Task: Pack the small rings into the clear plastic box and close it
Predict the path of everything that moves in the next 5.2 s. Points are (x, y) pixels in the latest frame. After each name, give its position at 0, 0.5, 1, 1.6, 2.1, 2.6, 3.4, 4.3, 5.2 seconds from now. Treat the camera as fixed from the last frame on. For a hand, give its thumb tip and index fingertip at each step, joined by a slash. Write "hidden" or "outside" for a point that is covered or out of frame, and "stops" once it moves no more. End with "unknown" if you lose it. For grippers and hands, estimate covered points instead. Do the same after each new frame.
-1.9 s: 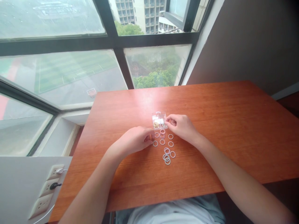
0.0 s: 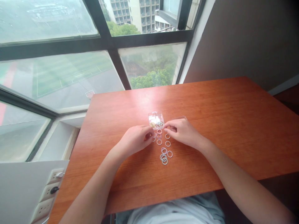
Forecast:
pale blue ring: (153, 139) (158, 134) (161, 123) hidden hidden hidden hidden hidden hidden
pale blue ring: (163, 157) (163, 157) (163, 157) (163, 157) (162, 157) (160, 160) (153, 155) stops
pale blue ring: (164, 161) (164, 161) (164, 161) (164, 161) (165, 161) (165, 162) (156, 146) stops
pale green ring: (164, 158) (164, 158) (164, 158) (164, 159) (165, 159) (164, 161) (156, 145) (160, 123) hidden
left hand: (150, 137)/(151, 138) (155, 137)/(156, 137) (151, 140)/(152, 143) (146, 137)/(148, 139) (147, 137)/(150, 139) (148, 138)/(151, 140) (144, 140)/(143, 145) (145, 147)/(145, 151) (151, 150)/(149, 155)
right hand: (166, 130)/(165, 131) (162, 138)/(159, 139) (165, 123)/(162, 123) (168, 160)/(166, 162) (169, 155)/(168, 162) (168, 154)/(172, 160) (158, 143)/(158, 145) (164, 121)/(164, 122) (168, 122)/(167, 124)

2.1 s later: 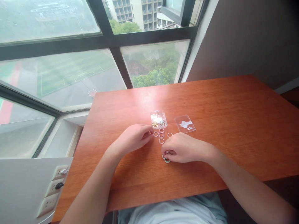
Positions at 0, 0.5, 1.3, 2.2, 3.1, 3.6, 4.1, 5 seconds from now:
pale blue ring: (164, 156) (162, 159) (155, 154) (155, 154) (155, 153) (161, 121) hidden hidden
pale blue ring: (167, 160) (167, 161) (158, 145) (158, 145) (158, 145) (158, 145) (158, 145) (162, 122)
pale green ring: (167, 158) (166, 160) (158, 143) (162, 121) hidden hidden hidden hidden
left hand: (149, 136)/(152, 138) (150, 137)/(153, 139) (146, 139)/(145, 144) (147, 146)/(147, 150) (153, 149)/(151, 154) (160, 121)/(160, 122) (145, 122)/(147, 123) (149, 127)/(151, 128)
right hand: (171, 154)/(170, 161) (170, 153)/(174, 159) (160, 142)/(160, 144) (166, 120)/(166, 121) (170, 121)/(169, 123) (169, 122)/(168, 124) (162, 137)/(160, 137) (166, 121)/(164, 122)

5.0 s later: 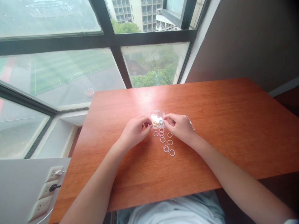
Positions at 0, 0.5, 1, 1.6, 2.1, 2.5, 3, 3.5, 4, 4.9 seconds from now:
white ring: (163, 139) (163, 139) (163, 139) (163, 140) (160, 130) (155, 116) hidden hidden hidden hidden
white ring: (170, 135) (170, 135) (170, 135) (170, 135) (170, 135) (169, 135) (169, 135) (165, 121) (156, 113) hidden
left hand: (149, 127)/(151, 128) (152, 133)/(154, 134) (154, 135)/(156, 137) (161, 141)/(162, 143) (158, 134)/(160, 135) (152, 116)/(152, 117) (147, 117)/(149, 118) (148, 122)/(150, 123) (147, 122)/(149, 123) (163, 147)/(162, 150)
right hand: (166, 121)/(165, 122) (171, 122)/(169, 123) (172, 132)/(170, 133) (172, 132)/(170, 134) (171, 133)/(170, 134) (171, 134)/(170, 137) (174, 137)/(172, 141) (168, 123)/(167, 124) (159, 115)/(158, 115) (170, 130)/(167, 132)

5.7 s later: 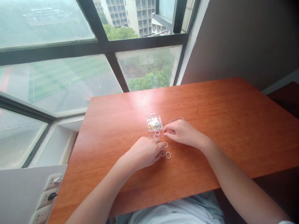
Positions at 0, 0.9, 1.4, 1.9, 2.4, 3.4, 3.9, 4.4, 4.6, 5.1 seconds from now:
white ring: (165, 145) (165, 145) (165, 145) (164, 144) (164, 142) (158, 125) hidden hidden hidden hidden
white ring: (168, 155) (168, 155) (168, 155) (168, 155) (168, 155) (168, 155) (168, 155) (168, 154) (164, 143) (153, 117)
lavender ring: (162, 151) (154, 136) (152, 130) (148, 119) hidden hidden hidden hidden hidden hidden
lavender ring: (162, 153) (160, 148) stops
left hand: (159, 151)/(157, 153) (151, 139)/(154, 139) (151, 131)/(152, 132) (145, 121)/(146, 121) (145, 123)/(147, 116) (147, 130)/(149, 131) (155, 140)/(159, 139) (152, 135)/(155, 136) (147, 131)/(150, 131) (149, 132)/(152, 133)
right hand: (166, 133)/(165, 136) (169, 136)/(166, 140) (168, 137)/(166, 141) (169, 141)/(169, 145) (168, 140)/(167, 142) (163, 127)/(161, 128) (171, 143)/(168, 146) (171, 150)/(174, 154) (168, 139)/(169, 143) (153, 117)/(153, 117)

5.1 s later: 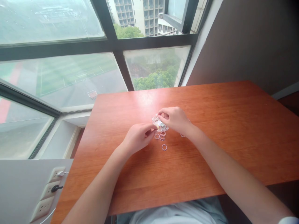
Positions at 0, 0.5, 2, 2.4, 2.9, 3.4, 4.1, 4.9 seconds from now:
pink ring: (163, 133) (163, 133) (163, 133) (163, 133) (163, 133) (163, 133) (168, 140) (164, 116)
pink ring: (162, 138) (162, 140) (162, 144) stops
pink ring: (162, 136) hidden (163, 135) (157, 117) (156, 118) hidden hidden hidden
left hand: (154, 132)/(157, 133) (159, 143)/(161, 147) (161, 138)/(160, 139) (154, 119)/(154, 120) (152, 118)/(152, 120) (155, 136)/(155, 137) (154, 136)/(154, 138) (154, 138)/(155, 139)
right hand: (159, 116)/(159, 117) (168, 123)/(167, 123) (174, 133)/(171, 135) (173, 133)/(170, 136) (173, 132)/(170, 135) (173, 132)/(171, 135) (170, 138)/(173, 142) (164, 116)/(165, 116)

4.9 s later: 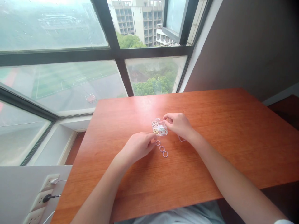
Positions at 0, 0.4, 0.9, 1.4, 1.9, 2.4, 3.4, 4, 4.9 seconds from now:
pink ring: (158, 143) (157, 143) (157, 142) (156, 140) (155, 138) (156, 138) (157, 124) (159, 123) hidden
left hand: (154, 143)/(155, 144) (153, 144)/(156, 144) (154, 143)/(153, 147) (153, 144)/(154, 145) (151, 141)/(154, 142) (152, 140)/(154, 141) (155, 128)/(156, 128) (157, 125)/(158, 126) (156, 136)/(158, 138)
right hand: (164, 121)/(164, 121) (170, 124)/(169, 126) (167, 133)/(166, 135) (164, 147)/(162, 151) (167, 145)/(166, 149) (166, 144)/(165, 147) (169, 124)/(167, 124) (169, 128)/(165, 129) (166, 147)/(167, 150)

